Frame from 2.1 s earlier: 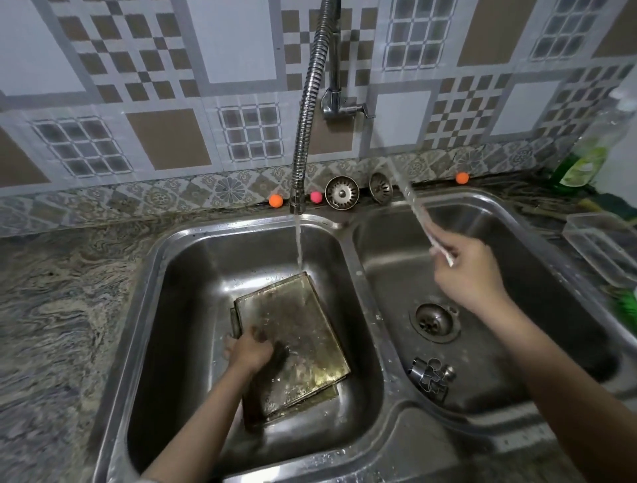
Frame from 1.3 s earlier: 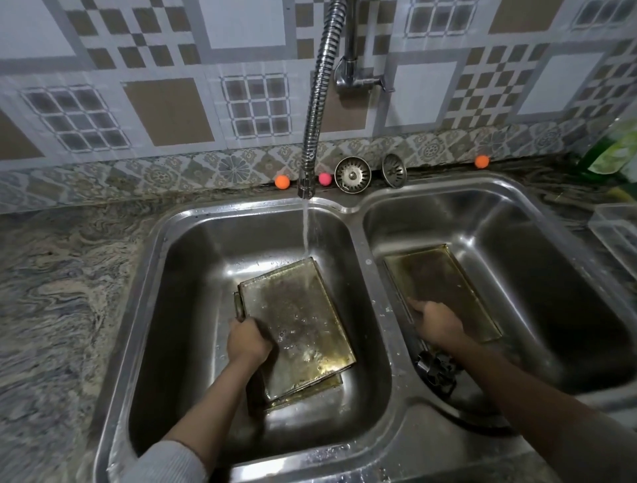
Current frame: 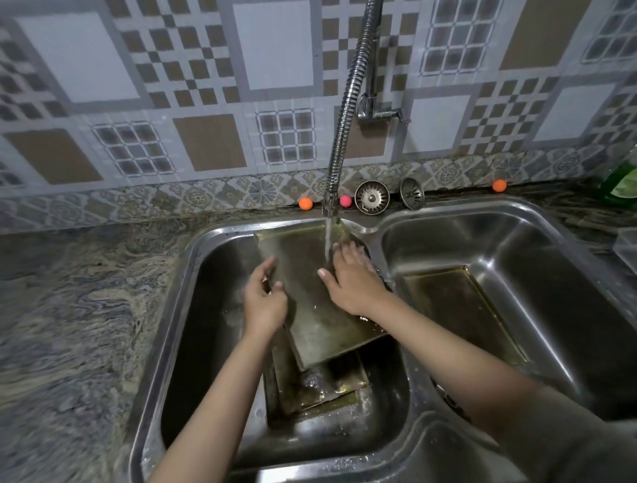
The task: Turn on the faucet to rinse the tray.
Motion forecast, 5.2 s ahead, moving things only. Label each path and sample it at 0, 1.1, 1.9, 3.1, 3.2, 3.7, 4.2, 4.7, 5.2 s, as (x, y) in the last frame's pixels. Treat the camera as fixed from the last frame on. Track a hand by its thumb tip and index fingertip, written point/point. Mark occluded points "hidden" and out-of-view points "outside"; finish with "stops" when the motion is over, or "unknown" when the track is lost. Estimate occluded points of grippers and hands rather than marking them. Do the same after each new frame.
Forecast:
tarnished rectangular metal tray: (317, 291) (348, 292) (329, 294) (322, 285) (321, 283) (344, 289) (369, 288) (346, 266) (342, 258)
left hand: (277, 279)/(273, 253) (294, 275)/(291, 255) (278, 277)/(275, 258) (320, 270)/(287, 238) (315, 278)/(294, 243) (311, 288)/(301, 259) (325, 287)/(318, 258) (317, 261)/(302, 235) (315, 261)/(298, 231)
right hand: (322, 269)/(336, 242) (316, 296)/(303, 264) (328, 308)/(316, 281) (337, 262)/(331, 243) (331, 268)/(325, 248) (319, 249)/(323, 230) (337, 255)/(338, 232) (322, 253)/(323, 223) (311, 254)/(320, 220)

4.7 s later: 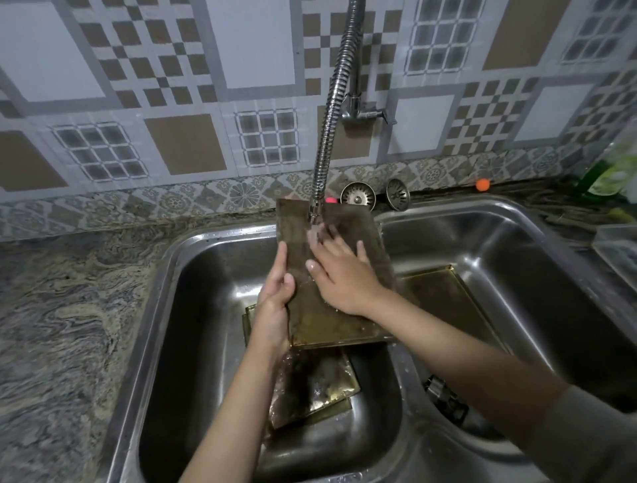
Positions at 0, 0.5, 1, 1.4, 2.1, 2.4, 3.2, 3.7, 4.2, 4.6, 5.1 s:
tarnished rectangular metal tray: (334, 274) (334, 266) (343, 291) (353, 303) (334, 274) (333, 275) (455, 220) (445, 318) (440, 319) (447, 323) (447, 323)
metal tray with brown burnt stains: (306, 368) (306, 368) (306, 368) (306, 368) (306, 368) (306, 368) (303, 354) (302, 354) (304, 353) (303, 354) (308, 328)
left hand: (304, 271)/(288, 243) (302, 272)/(283, 238) (308, 292)/(292, 264) (322, 300)/(306, 269) (290, 280)/(280, 253) (293, 277)/(286, 256) (293, 340)/(277, 338) (294, 348)/(282, 353) (282, 357)/(276, 363) (269, 361)/(260, 341) (267, 310)/(260, 284)
right hand: (309, 261)/(309, 228) (298, 263)/(305, 227) (290, 274)/(295, 240) (324, 264)/(329, 234) (321, 322)/(316, 281) (375, 276)/(377, 245) (474, 240)/(471, 205) (429, 351)/(413, 324) (410, 333)/(404, 308) (402, 309)/(400, 286) (358, 307)/(351, 280)

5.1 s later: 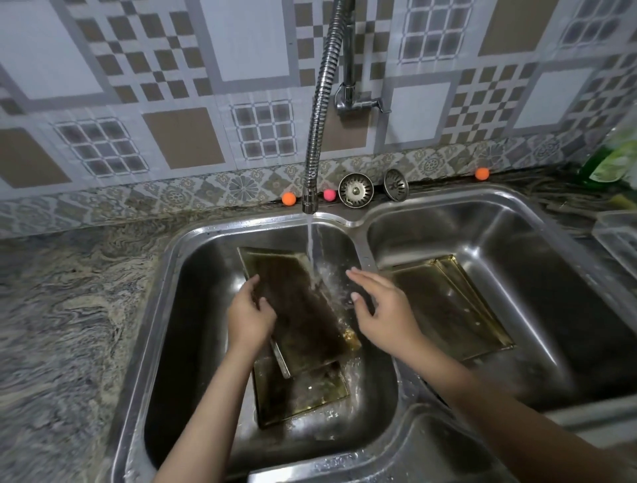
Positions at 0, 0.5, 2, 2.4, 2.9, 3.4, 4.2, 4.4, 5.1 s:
metal tray with brown burnt stains: (299, 311) (306, 272) (304, 266) (293, 282) (291, 264) (313, 291) (327, 287) (333, 291) (305, 267)
left hand: (266, 300)/(259, 275) (266, 280)/(260, 252) (264, 274)/(254, 242) (255, 274)/(250, 248) (240, 264)/(247, 266) (256, 302)/(259, 300) (284, 317)/(278, 282) (299, 315)/(290, 275) (282, 286)/(260, 244)
right hand: (354, 294)/(347, 269) (303, 262)/(312, 228) (295, 306)/(273, 275) (294, 303)/(288, 270) (346, 271)/(332, 244) (366, 271)/(358, 245) (401, 256)/(398, 239) (402, 257)/(397, 244) (281, 273)/(281, 238)

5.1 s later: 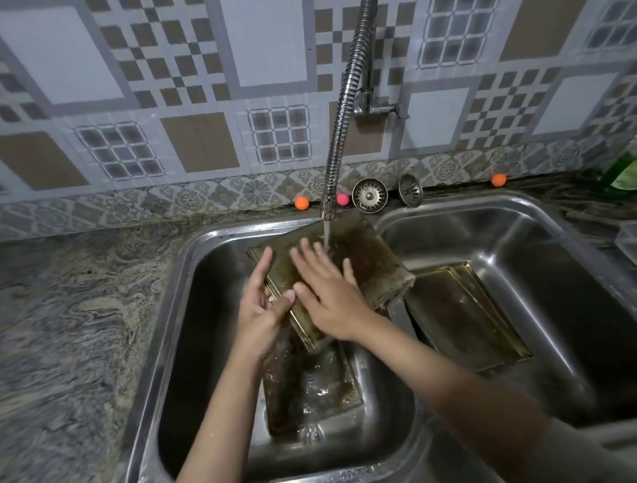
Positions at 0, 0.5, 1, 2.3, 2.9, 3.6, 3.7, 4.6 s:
metal tray with brown burnt stains: (330, 279) (337, 291) (344, 291) (357, 279) (428, 221) (446, 314) (443, 309) (449, 305)
tarnished rectangular metal tray: (311, 373) (311, 373) (311, 373) (311, 373) (309, 364) (310, 360) (309, 361) (314, 362)
left hand: (298, 293)/(276, 249) (297, 302)/(276, 261) (295, 308)/(274, 267) (295, 301)/(289, 267) (281, 359)/(282, 351) (280, 365)/(282, 361) (279, 366)/(281, 360) (276, 363)/(277, 345)
right hand: (297, 280)/(296, 244) (306, 293)/(302, 257) (325, 286)/(319, 252) (413, 257)/(411, 218) (484, 228)/(479, 193) (461, 334)/(424, 316) (446, 341)/(415, 326) (468, 361)/(453, 342)

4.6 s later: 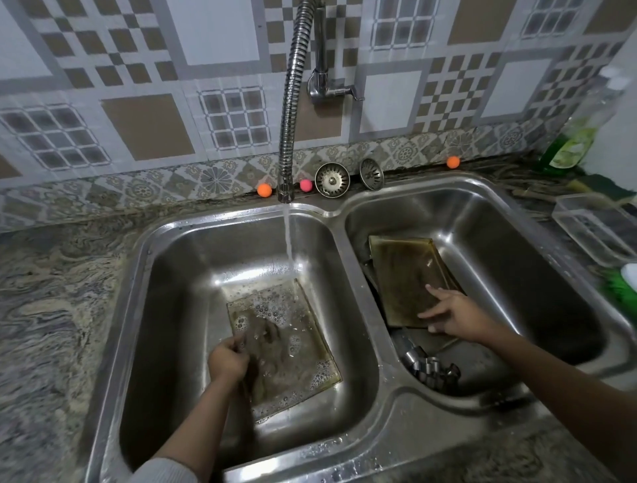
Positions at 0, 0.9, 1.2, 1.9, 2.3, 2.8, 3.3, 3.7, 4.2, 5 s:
tarnished rectangular metal tray: (283, 347) (269, 318) (287, 297) (327, 287) (328, 288) (296, 278) (307, 278) (282, 283) (299, 268) (276, 239)
left hand: (246, 352)/(247, 335) (239, 303)/(231, 273) (243, 280)/(235, 251) (278, 271)/(270, 244) (280, 273)/(274, 245) (244, 278)/(235, 252) (277, 273)/(266, 251) (277, 257)/(265, 237) (260, 275)/(246, 244) (247, 255)/(234, 222)
right hand: (429, 333)/(415, 317) (320, 308)/(315, 282) (269, 321)/(270, 280) (290, 256)/(297, 221) (277, 260)/(278, 226) (332, 266)/(326, 231) (323, 264)/(311, 235) (282, 284)/(278, 246) (329, 252)/(333, 224) (300, 270)/(292, 234)

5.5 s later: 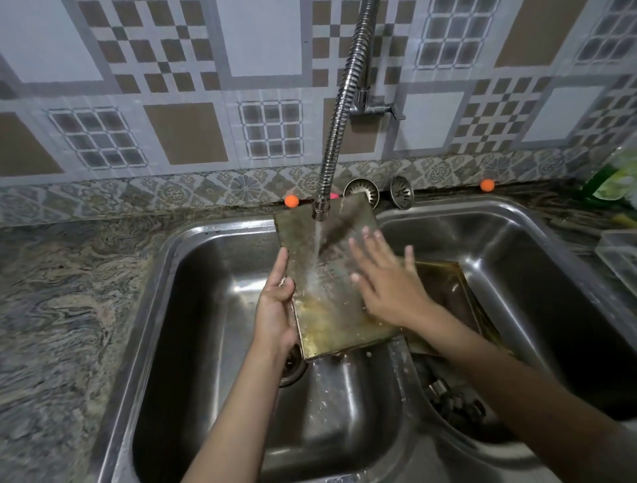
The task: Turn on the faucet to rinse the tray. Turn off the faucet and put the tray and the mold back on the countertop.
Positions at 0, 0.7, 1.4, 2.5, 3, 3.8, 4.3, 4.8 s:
tarnished rectangular metal tray: (336, 276) (320, 301) (333, 372) (491, 297) (459, 308) (480, 303) stops
chrome faucet lever: (395, 113) (395, 113) (395, 113) (395, 113) (395, 113) (401, 109) (397, 86) (407, 87)
left hand: (302, 283)/(293, 250) (269, 301)/(270, 274) (332, 305)/(326, 269) (355, 260)/(309, 233) (337, 176)/(317, 138) (336, 163)/(329, 119) (335, 165)/(331, 130) (334, 185)/(326, 129)
right hand: (354, 271)/(353, 236) (359, 300)/(352, 271) (341, 328)/(366, 269) (504, 303)/(508, 280) (466, 314)/(473, 299) (406, 114)/(398, 110) (407, 74)/(396, 79) (431, 157)/(420, 133)

